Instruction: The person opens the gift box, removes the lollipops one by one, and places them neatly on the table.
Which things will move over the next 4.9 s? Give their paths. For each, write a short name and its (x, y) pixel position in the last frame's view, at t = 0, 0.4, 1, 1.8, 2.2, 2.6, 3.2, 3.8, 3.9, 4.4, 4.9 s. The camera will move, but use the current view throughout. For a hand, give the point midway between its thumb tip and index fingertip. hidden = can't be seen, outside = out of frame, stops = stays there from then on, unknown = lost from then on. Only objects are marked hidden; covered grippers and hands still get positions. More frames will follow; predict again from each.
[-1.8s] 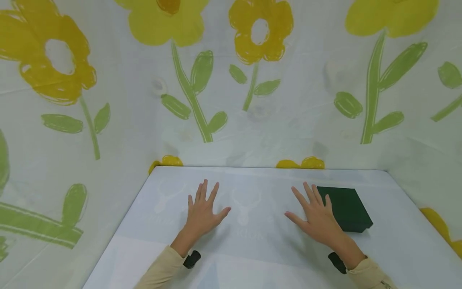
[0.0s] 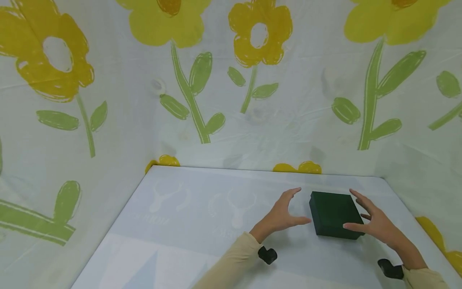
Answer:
dark green box lid: (336, 212) (335, 211) (336, 211) (337, 208) (339, 201) (335, 193) (318, 183) (301, 174) (299, 173) (286, 169) (278, 168)
left hand: (306, 205) (321, 211) (321, 211) (323, 208) (323, 201) (317, 191) (298, 178) (281, 172) (279, 171) (268, 170) (260, 173)
right hand: (347, 205) (346, 208) (347, 213) (350, 210) (356, 203) (352, 195) (335, 188) (317, 179) (315, 177) (302, 174) (297, 171)

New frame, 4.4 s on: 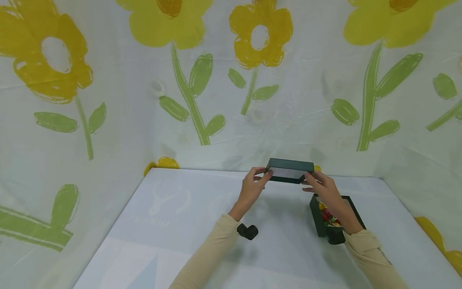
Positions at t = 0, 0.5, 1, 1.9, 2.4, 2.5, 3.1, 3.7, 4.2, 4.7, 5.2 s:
dark green box lid: (289, 170) (281, 170) (274, 170) (268, 183) stops
left hand: (269, 171) (261, 174) (258, 177) (254, 188) (252, 189) (252, 188) (277, 187) (298, 192) (315, 200) (328, 210) (327, 207)
right hand: (303, 175) (298, 173) (290, 176) (284, 187) (283, 186) (285, 185) (322, 187) (342, 203) (346, 212) stops

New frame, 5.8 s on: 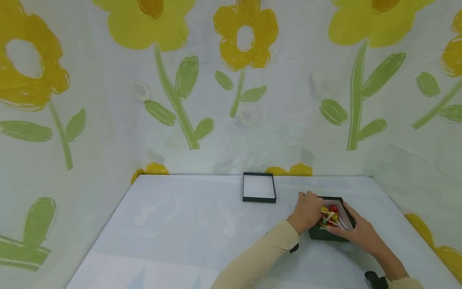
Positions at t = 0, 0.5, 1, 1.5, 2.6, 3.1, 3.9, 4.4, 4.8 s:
yellow lollipop: (324, 210) (316, 206) (316, 208) (311, 207) (260, 203) (242, 200) (224, 203) (223, 205) (218, 202)
left hand: (320, 211) (310, 208) (307, 213) (303, 213) (257, 214) (240, 210) (222, 210) (217, 212) (215, 212)

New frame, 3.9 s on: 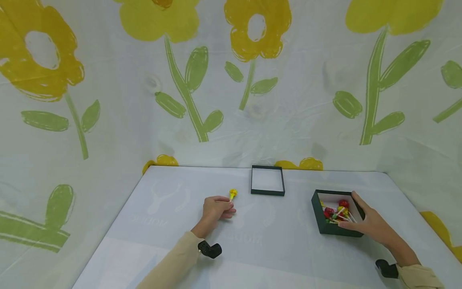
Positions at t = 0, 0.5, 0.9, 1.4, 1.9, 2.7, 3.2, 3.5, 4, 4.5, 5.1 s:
left hand: (230, 203) (225, 205) (224, 204) (224, 203) (224, 203) (249, 194) (283, 193) (300, 197) (314, 200) (327, 203) (336, 213)

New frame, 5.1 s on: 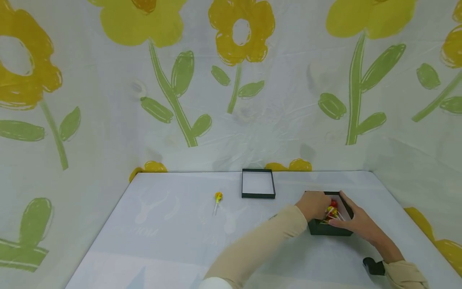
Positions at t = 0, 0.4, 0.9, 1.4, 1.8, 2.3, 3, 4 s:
yellow lollipop: hidden hidden hidden (321, 199) (314, 191) (303, 189) (274, 195) (245, 198)
left hand: (325, 213) (324, 211) (324, 211) (321, 200) (315, 191) (305, 189) (276, 195) (246, 197)

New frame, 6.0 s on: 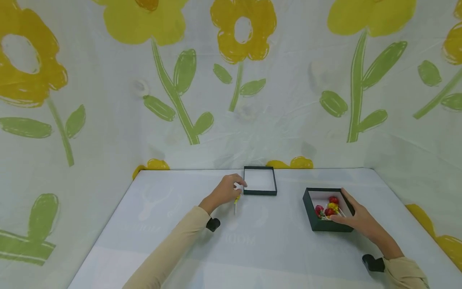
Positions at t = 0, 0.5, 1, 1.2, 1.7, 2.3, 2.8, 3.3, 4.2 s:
pink-red lollipop: (319, 210) (319, 210) (319, 210) (319, 210) (319, 210) hidden hidden hidden (325, 197)
left hand: (242, 189) (259, 187) (286, 187) (297, 191) (319, 199) (327, 218) (328, 215) (327, 216) (324, 196)

